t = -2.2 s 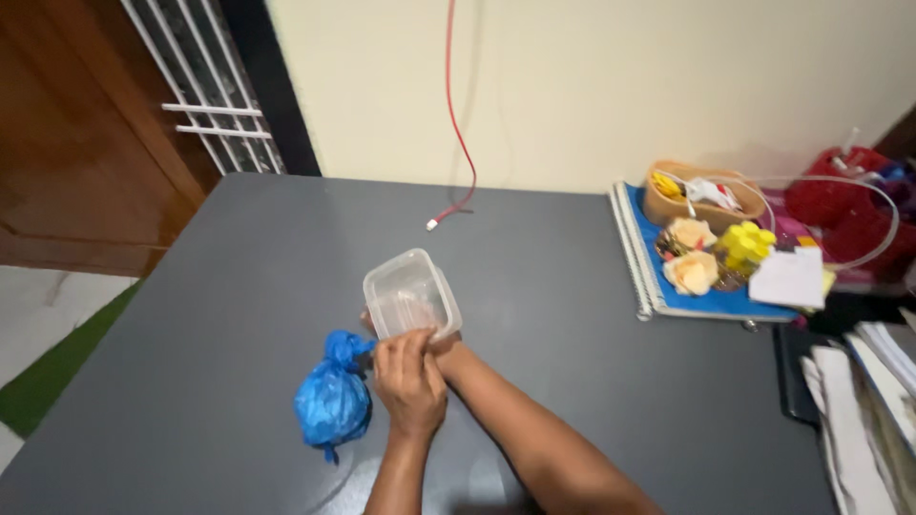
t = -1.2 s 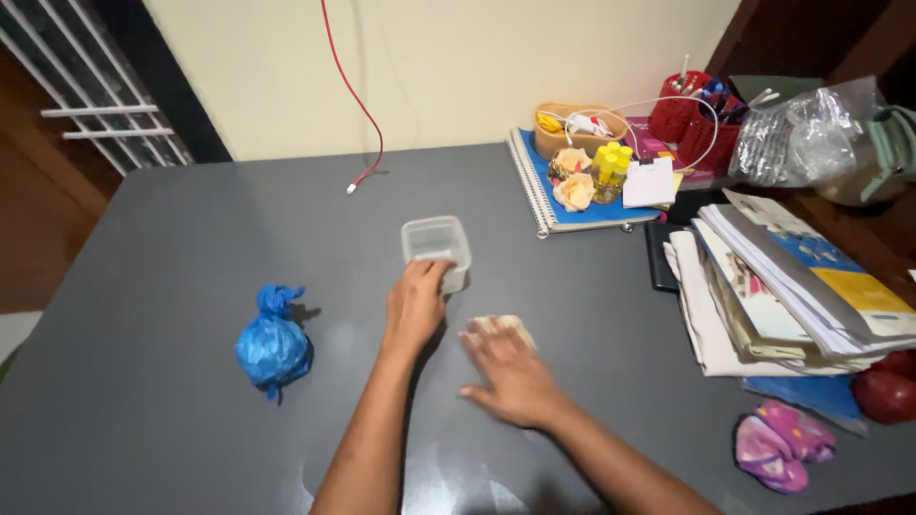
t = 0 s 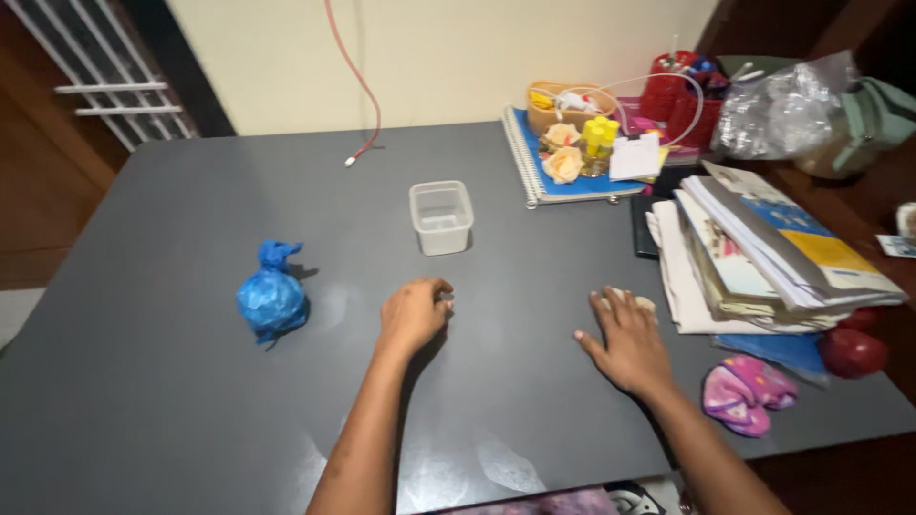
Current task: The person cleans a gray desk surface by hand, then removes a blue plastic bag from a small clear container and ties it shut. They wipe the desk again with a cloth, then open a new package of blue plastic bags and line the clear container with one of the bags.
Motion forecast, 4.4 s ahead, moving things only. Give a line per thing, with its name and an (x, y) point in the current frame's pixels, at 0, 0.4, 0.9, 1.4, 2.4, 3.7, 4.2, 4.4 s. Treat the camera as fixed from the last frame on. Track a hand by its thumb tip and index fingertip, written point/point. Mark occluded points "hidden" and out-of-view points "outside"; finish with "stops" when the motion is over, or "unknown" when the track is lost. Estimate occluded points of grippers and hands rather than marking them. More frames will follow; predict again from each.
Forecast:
knotted full blue bag: (272, 299) (280, 274) (144, 329) (109, 366) (32, 393) (174, 309) stops
cream wiping cloth: (634, 305) (483, 300) (292, 296) (289, 214) hidden (97, 464) (447, 310) (634, 283)
left hand: (448, 304)/(447, 290) (311, 300)/(296, 258) (163, 336)/(109, 315) (92, 369)/(25, 358) outside (5, 437)/outside (379, 294)/(379, 281) (525, 316)/(523, 307)
right hand: (578, 335)/(597, 293) (432, 347)/(441, 295) (243, 358)/(245, 304) (248, 253)/(249, 220) outside outside (422, 378)/(415, 321) (588, 316)/(601, 275)

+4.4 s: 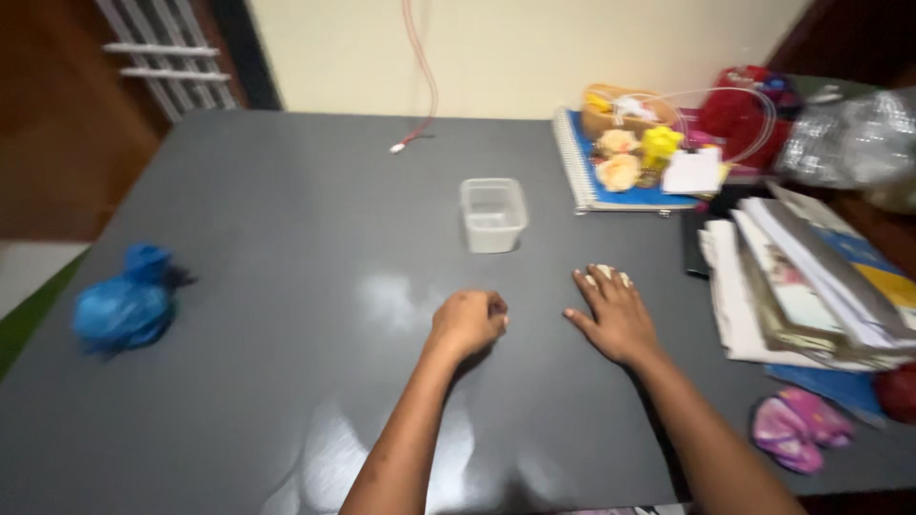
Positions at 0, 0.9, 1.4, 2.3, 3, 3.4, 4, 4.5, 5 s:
cream wiping cloth: (607, 278) (639, 325) (626, 314) (640, 334) stops
packet of blue plastic bags: (830, 389) (830, 389) (830, 389) (830, 389) (830, 314) (874, 289) (698, 214) (531, 294) (501, 302)
pink patterned cloth: (800, 428) (800, 428) (800, 428) (765, 372) (773, 357) (772, 352) (782, 328) (782, 339) (782, 339)
stack of books and papers: (811, 282) (811, 282) (811, 282) (811, 282) (750, 239) (755, 237) (729, 235) stops
left hand: (501, 316)/(499, 306) (589, 289)/(603, 276) (589, 284)/(597, 276) (739, 338)/(745, 327) (750, 315)/(753, 312) (785, 299)/(781, 294) (565, 216)/(564, 207) (465, 277)/(459, 276) (463, 280)/(441, 259)
right hand: (563, 312)/(574, 271) (624, 383)/(612, 328) (606, 369)/(598, 320) (771, 384)/(766, 369) (734, 361)/(839, 346) (738, 355)/(838, 333) (756, 327)/(833, 302) (582, 300)/(585, 294) (502, 292)/(527, 258)

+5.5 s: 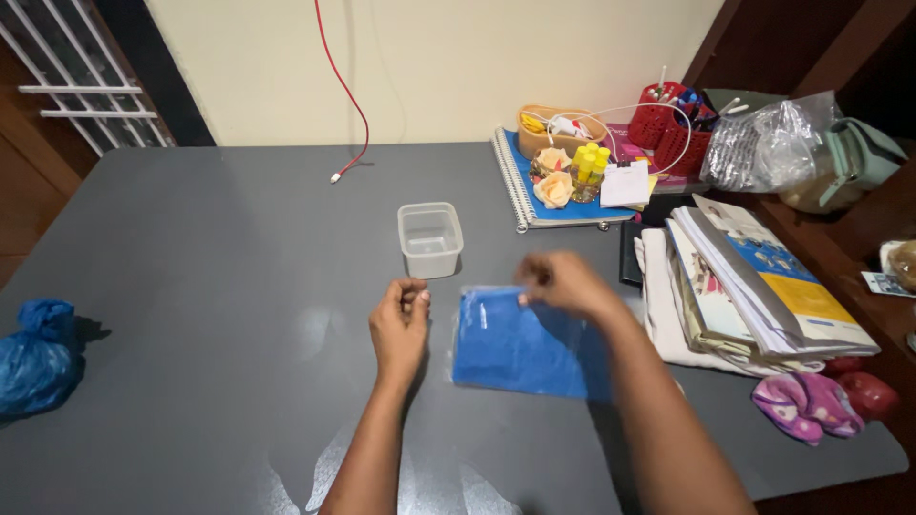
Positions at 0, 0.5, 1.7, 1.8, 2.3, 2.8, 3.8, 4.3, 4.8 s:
empty blue plastic bag: hidden hidden hidden hidden (471, 329) (439, 313) (419, 325) (419, 330) (432, 302)
left hand: (424, 296)/(422, 289) (458, 331)/(451, 326) (481, 328)/(477, 324) (479, 328)/(474, 324) (462, 319)/(457, 318) (415, 296)/(416, 287) (381, 306)/(384, 300) (408, 334)/(396, 321) (441, 317)/(411, 294)
right hand: (521, 303)/(521, 279) (514, 310)/(515, 303) (510, 311)/(508, 302) (510, 311)/(508, 303) (524, 302)/(533, 291) (528, 296)/(534, 287) (526, 300)/(536, 286) (467, 343)/(456, 329) (449, 367)/(453, 332)

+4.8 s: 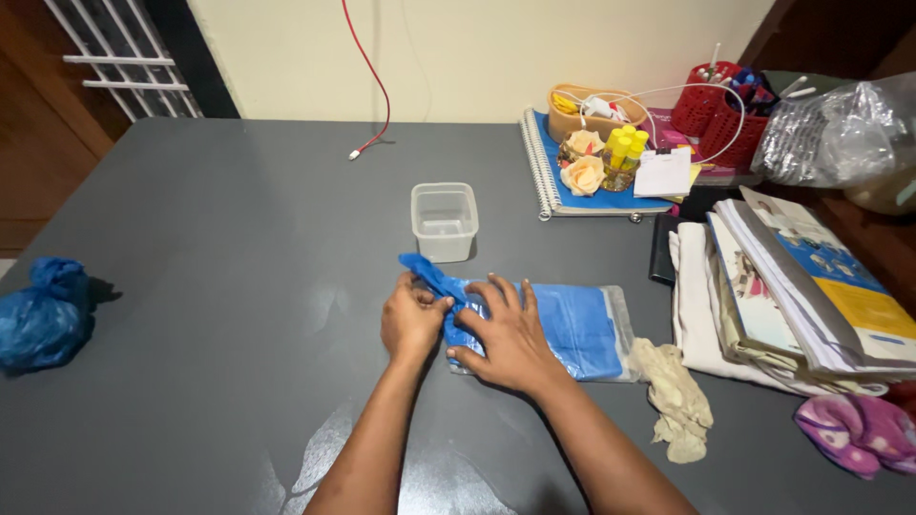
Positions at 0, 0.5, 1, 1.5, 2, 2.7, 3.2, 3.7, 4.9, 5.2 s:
packet of blue plastic bags: (544, 332) (552, 328) (556, 328) (548, 326) (543, 336) (524, 305) (513, 317) (517, 333) (503, 291) (516, 294)
empty blue plastic bag: (438, 286) (400, 293) (354, 299) (392, 272) (348, 250) (372, 232) stops
left hand: (450, 303)/(421, 277) (342, 284)/(321, 269) (261, 298)/(254, 286) (389, 274)/(369, 234) (418, 287)/(422, 273) (497, 321)/(474, 281) (477, 301)/(473, 277) (453, 303)/(476, 281) (489, 296)/(464, 264) (497, 296)/(474, 264)
right hand: (453, 355)/(460, 320) (464, 342)/(480, 316) (497, 312)/(500, 279) (527, 309)/(540, 275) (530, 314)/(545, 285) (558, 272)/(567, 274) (537, 306)/(536, 263) (543, 312)/(552, 311) (759, 396)/(760, 386) (830, 370)/(781, 351)

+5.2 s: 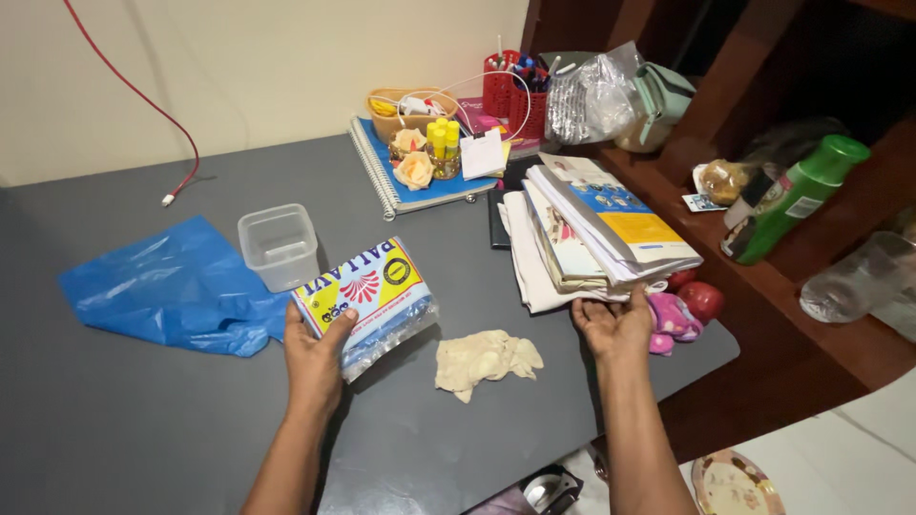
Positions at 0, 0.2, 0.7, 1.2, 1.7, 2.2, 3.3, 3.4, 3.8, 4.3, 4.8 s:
cream wiping cloth: (485, 360) (485, 360) (485, 360) (485, 360) (486, 363) (451, 302) (465, 306) stops
packet of blue plastic bags: (366, 305) (386, 310) (572, 297) (596, 292) (586, 301) stops
empty blue plastic bag: (169, 290) (169, 290) (169, 290) (169, 290) (169, 290) (202, 272) (195, 366) (199, 367) (226, 356) (216, 341) (217, 342)
stack of books and papers: (598, 232) (596, 225) (592, 204) (596, 220) (588, 222) stops
left hand: (352, 312)/(323, 289) (370, 313)/(349, 291) (539, 312)/(527, 279) (604, 334)/(599, 315) (265, 283)/(275, 262) (210, 337)/(206, 317) (227, 315)/(210, 323) (259, 333)/(232, 334) (259, 332)/(246, 317) (226, 310)/(218, 305) (232, 312)/(221, 319)
right hand: (642, 282)/(610, 279) (659, 257)/(623, 253) (674, 217)/(633, 212) (661, 249)/(643, 242) (504, 391)/(496, 361) (471, 324)/(470, 300) (313, 298)/(314, 293) (311, 291)/(324, 292) (314, 291)/(314, 299) (304, 314)/(302, 295) (305, 318)/(314, 278)

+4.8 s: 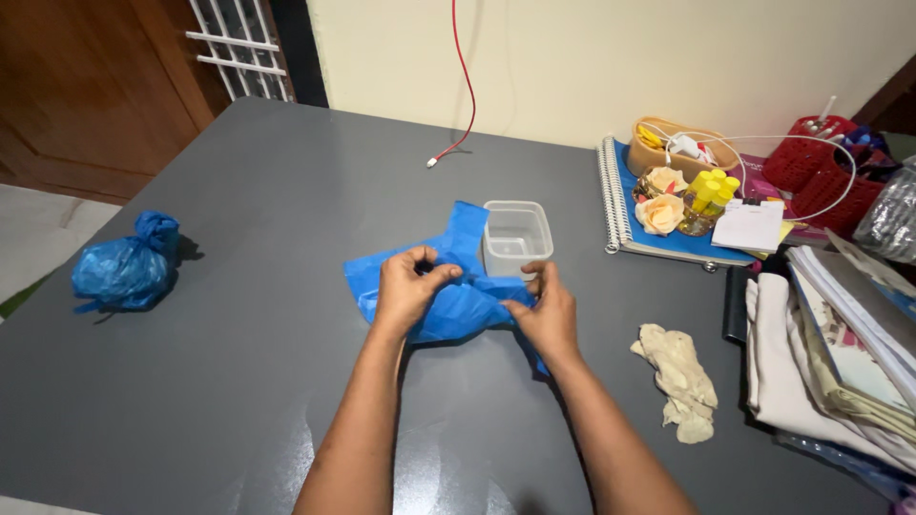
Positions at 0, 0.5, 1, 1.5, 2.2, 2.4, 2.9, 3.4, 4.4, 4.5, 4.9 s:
empty blue plastic bag: (449, 293) (442, 296) (474, 278) (487, 281) (497, 288) (496, 283) (497, 288) (505, 281) (504, 274) stops
left hand: (457, 269)/(445, 271) (455, 267)/(443, 260) (515, 290)/(501, 271) (486, 272)/(485, 271) (486, 278)/(483, 279) (485, 275)/(480, 276) (482, 274)/(482, 274) (492, 284)/(489, 283) (490, 275)/(492, 276) (494, 277)/(498, 280) (504, 283)/(492, 279)
right hand: (504, 303)/(528, 272) (472, 318)/(475, 308) (507, 287)/(507, 280) (501, 290)/(502, 286) (515, 277)/(514, 268) (517, 282)/(520, 266) (501, 294)/(499, 283) (506, 297)/(502, 276) (536, 278)/(529, 274) (536, 274)/(541, 267) (521, 270)/(523, 282)

